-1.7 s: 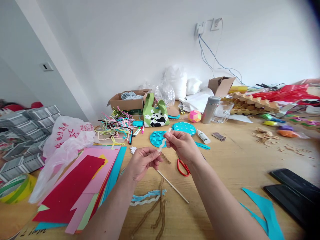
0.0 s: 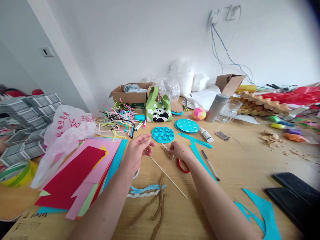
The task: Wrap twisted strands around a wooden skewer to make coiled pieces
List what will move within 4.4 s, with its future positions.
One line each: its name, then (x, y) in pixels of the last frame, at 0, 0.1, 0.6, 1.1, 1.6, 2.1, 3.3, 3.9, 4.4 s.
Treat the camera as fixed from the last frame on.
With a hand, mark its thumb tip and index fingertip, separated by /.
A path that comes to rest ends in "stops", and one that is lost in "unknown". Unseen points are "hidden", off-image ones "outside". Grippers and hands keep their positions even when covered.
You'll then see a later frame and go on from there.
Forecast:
wooden skewer: (170, 178) (170, 178) (170, 178) (170, 178) (172, 168) (169, 160) (169, 150) (186, 144) (190, 136)
brown pipe cleaner: (160, 199) (160, 199) (160, 199) (160, 199) (157, 209) (156, 204) (149, 159) (152, 138) (157, 152)
left hand: (154, 140)/(152, 136) (153, 139)/(152, 136) (151, 139)/(151, 135) (159, 149)/(158, 151) (160, 199)/(162, 202) (158, 203)/(160, 209) (154, 151)/(152, 150) (137, 137)/(135, 137) (151, 149)/(156, 154)
right hand: (172, 151)/(170, 151) (172, 152)/(171, 153) (173, 150)/(173, 151) (163, 166)/(161, 167) (166, 159)/(169, 163) (168, 152)/(168, 155) (169, 141)/(170, 142) (174, 125)/(171, 129) (172, 128)/(174, 134)

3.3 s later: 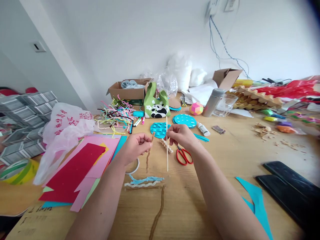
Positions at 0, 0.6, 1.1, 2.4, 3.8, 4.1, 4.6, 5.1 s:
wooden skewer: (167, 144) (183, 137) (187, 129) (160, 124) (144, 149) (145, 149) (140, 150) (139, 152)
brown pipe cleaner: (149, 153) (151, 132) (156, 146) (140, 146) (181, 157) stops
left hand: (153, 145)/(151, 145) (137, 132)/(135, 132) (150, 142)/(155, 147) (139, 127)/(139, 126) (156, 138)/(158, 134) (155, 137)/(157, 134) (154, 138)/(159, 133) (153, 138)/(159, 135)
right hand: (167, 136)/(168, 137) (172, 120)/(169, 124) (170, 122)/(172, 128) (149, 138)/(147, 128) (156, 136)/(158, 142) (156, 136)/(159, 141) stops

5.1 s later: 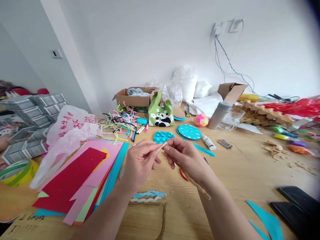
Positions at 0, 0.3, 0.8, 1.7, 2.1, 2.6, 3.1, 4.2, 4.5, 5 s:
wooden skewer: (142, 163) (140, 162) (140, 161) (139, 162) (139, 162) (143, 160) (151, 154) (150, 150) (140, 163) (152, 158)
brown pipe cleaner: (187, 176) (187, 178) (178, 179) (176, 176) (176, 175) (176, 171) (178, 174) (154, 174) (165, 158) (157, 139)
left hand: (159, 150)/(165, 147) (156, 153)/(167, 145) (159, 149)/(164, 148) (158, 149)/(161, 148) (157, 149)/(160, 148) (160, 148)/(160, 147) (159, 148)/(158, 148) (158, 145)/(155, 147) (160, 148)/(159, 151) (161, 153)/(163, 155)
right hand: (163, 146)/(164, 151) (163, 145)/(166, 152) (160, 145)/(165, 151) (159, 146)/(161, 152) (158, 146)/(160, 151) (160, 144)/(161, 152) (159, 148)/(161, 153) (165, 152)/(155, 152) (164, 149)/(157, 152) (161, 149)/(162, 149)

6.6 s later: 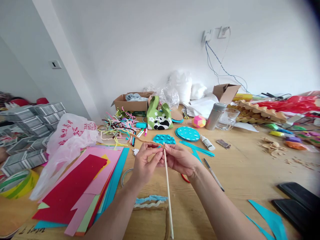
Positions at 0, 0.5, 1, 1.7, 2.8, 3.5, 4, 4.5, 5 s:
wooden skewer: (168, 187) (202, 184) (179, 145) (172, 138) (180, 135) (176, 130) (175, 132) (173, 136) (168, 154)
brown pipe cleaner: (142, 141) (143, 173) (159, 179) (165, 167) (171, 168) (159, 151) (157, 153) (157, 155) (154, 173)
left hand: (161, 153)/(165, 151) (161, 158)/(163, 152) (155, 153)/(159, 152) (152, 151)/(155, 149) (157, 150)/(157, 149) (154, 150)/(156, 151) (156, 151)/(155, 161) (159, 156)/(160, 156) (152, 176)/(155, 179)
right hand: (164, 146)/(160, 150) (164, 155)/(166, 165) unknown

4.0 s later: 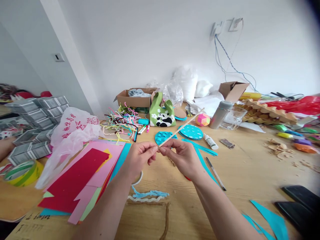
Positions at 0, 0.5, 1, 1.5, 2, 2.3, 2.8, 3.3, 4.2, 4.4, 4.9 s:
wooden skewer: (180, 129) (177, 133) (171, 151) (179, 165) (182, 166) (180, 165) (177, 137) (179, 142) (173, 143) (174, 144) (176, 145)
brown pipe cleaner: (160, 149) (160, 152) (156, 170) (162, 181) (163, 180) (163, 181) (162, 151) (164, 153) (160, 154) stops
left hand: (159, 147)/(157, 157) (162, 153)/(162, 153) (154, 172)/(157, 176) (161, 181)/(161, 191) (161, 180)/(162, 187) (163, 181)/(161, 190) (163, 154)/(160, 161) (164, 155)/(163, 157) (159, 155)/(161, 159) (160, 155)/(160, 159) (161, 157)/(161, 154)
right hand: (160, 148)/(160, 151) (159, 148)/(161, 153) (156, 170)/(159, 175) (164, 180)/(164, 185) (163, 180)/(163, 185) (164, 181)/(163, 183) (163, 153)/(163, 155) (164, 153)/(165, 157) (162, 155)/(161, 157) (162, 154)/(160, 157) (162, 154)/(163, 158)

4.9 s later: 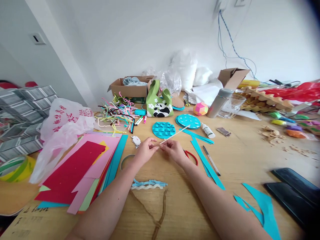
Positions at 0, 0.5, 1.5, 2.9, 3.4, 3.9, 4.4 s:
left hand: (158, 147)/(159, 145) (157, 147)/(160, 147) (160, 147)/(160, 146) (161, 149)/(159, 153) (157, 148)/(159, 152) (160, 147)/(159, 151) (162, 147)/(160, 148)

